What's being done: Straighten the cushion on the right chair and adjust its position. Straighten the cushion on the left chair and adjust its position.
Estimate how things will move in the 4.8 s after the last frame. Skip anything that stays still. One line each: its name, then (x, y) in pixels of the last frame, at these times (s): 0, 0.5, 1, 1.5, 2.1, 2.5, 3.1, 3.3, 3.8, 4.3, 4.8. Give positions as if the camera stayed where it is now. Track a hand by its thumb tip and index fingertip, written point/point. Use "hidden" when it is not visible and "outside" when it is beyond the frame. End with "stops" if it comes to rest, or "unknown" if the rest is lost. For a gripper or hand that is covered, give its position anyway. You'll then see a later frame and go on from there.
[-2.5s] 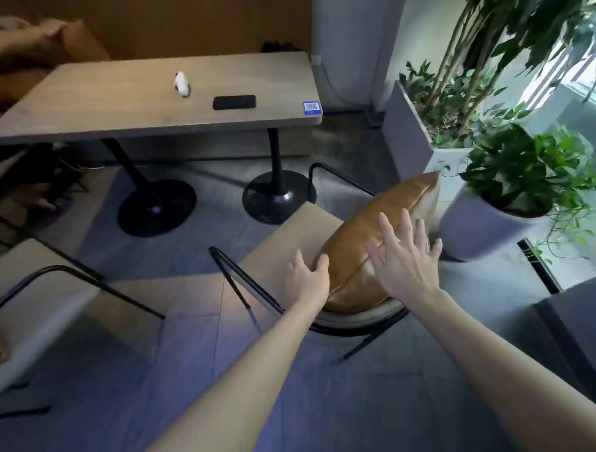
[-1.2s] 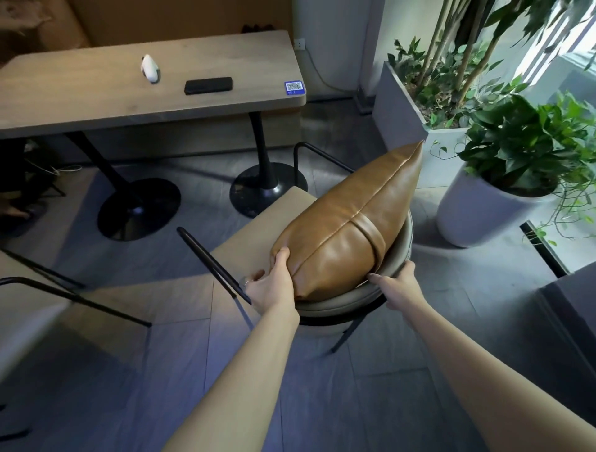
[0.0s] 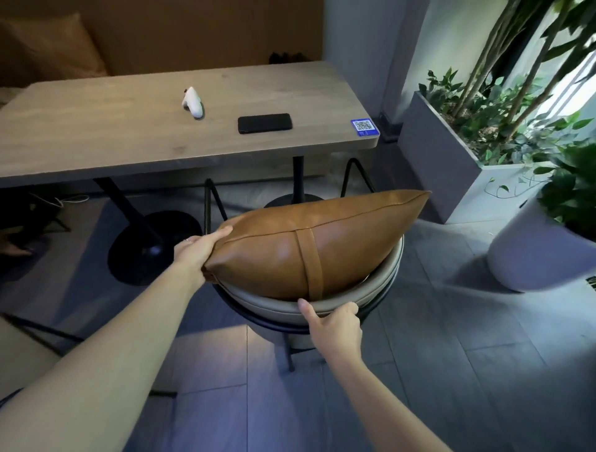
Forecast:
brown leather cushion: (312, 247) (310, 240) (285, 239) (289, 252) (281, 229) (278, 231) (271, 230) (271, 230) (282, 228) (325, 214) (325, 214)
grey chair with black metal frame: (303, 294) (301, 293) (299, 294) (303, 304) (294, 286) (290, 286) (285, 286) (283, 286) (294, 287) (317, 252) (317, 252)
left hand: (235, 227)/(220, 238) (251, 218)/(245, 182) (360, 267)/(335, 196) (379, 274)/(352, 209) (367, 236)/(349, 187) (370, 237)/(348, 185) (368, 239)/(348, 187) (368, 238)/(347, 186) (364, 246)/(347, 202) (226, 256)/(218, 231) unknown
right hand: (302, 298)/(336, 315) (326, 296)/(342, 317) (364, 269)/(381, 277) (380, 286)/(388, 286) (372, 251)/(392, 252) (374, 249)/(392, 248) (375, 253)/(397, 245) (373, 254)/(398, 248) (382, 262)/(388, 263) (280, 256)/(294, 243) unknown

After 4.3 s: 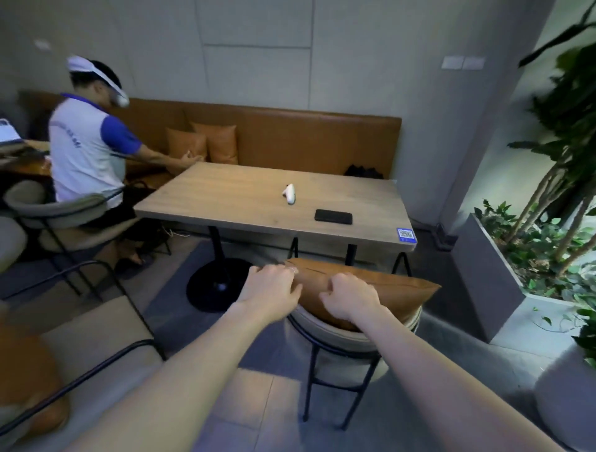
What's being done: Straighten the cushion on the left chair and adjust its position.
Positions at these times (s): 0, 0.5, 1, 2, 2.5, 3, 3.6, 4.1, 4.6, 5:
tan leather cushion: (26, 377) (26, 377) (26, 377) outside (6, 381) (36, 363) (107, 326) (141, 304) (148, 302) (167, 299)
grey chair with black metal frame: (79, 359) (79, 359) (79, 359) (62, 379) (76, 378) (93, 361) (148, 340) (165, 331) stops
left hand: (300, 280)/(297, 270) outside outside outside outside outside (56, 295)/(12, 306) (106, 277)/(61, 291) (115, 277)/(69, 291) (74, 278)/(54, 291)
right hand: (322, 291)/(330, 289) outside outside outside/(37, 377) outside/(43, 386) (37, 377)/(88, 353) (136, 328)/(165, 323) (183, 297)/(197, 295) (180, 294)/(207, 288) (108, 315)/(153, 327)

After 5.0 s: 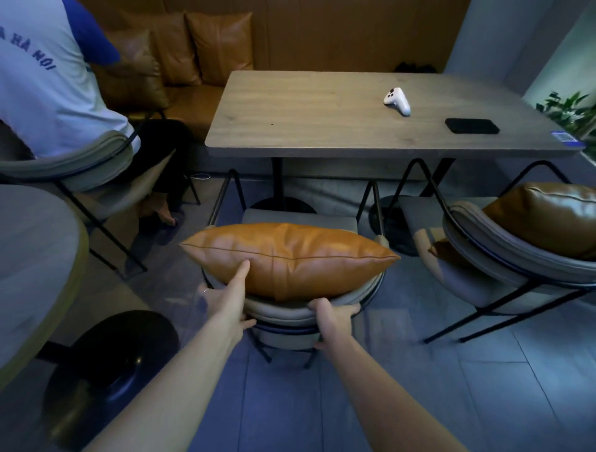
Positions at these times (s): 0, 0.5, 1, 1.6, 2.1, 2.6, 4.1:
tan leather cushion: (289, 259) (289, 257) (284, 265) (266, 238) (272, 225) (273, 232) (274, 233)
grey chair with black metal frame: (293, 294) (280, 292) (271, 298) (259, 275) (261, 259) (262, 266) (258, 271)
left hand: (250, 262)/(206, 282) (234, 241)/(224, 263) (222, 261)/(213, 280) (208, 230)/(199, 250) (217, 223)/(207, 240) (218, 228)/(211, 246) (218, 230)/(210, 241)
right hand: (310, 301)/(352, 301) (292, 301)/(333, 303) (292, 313)/(328, 312) (274, 279)/(313, 282) (277, 263)/(317, 263) (279, 272)/(314, 275) (247, 288)/(265, 283)

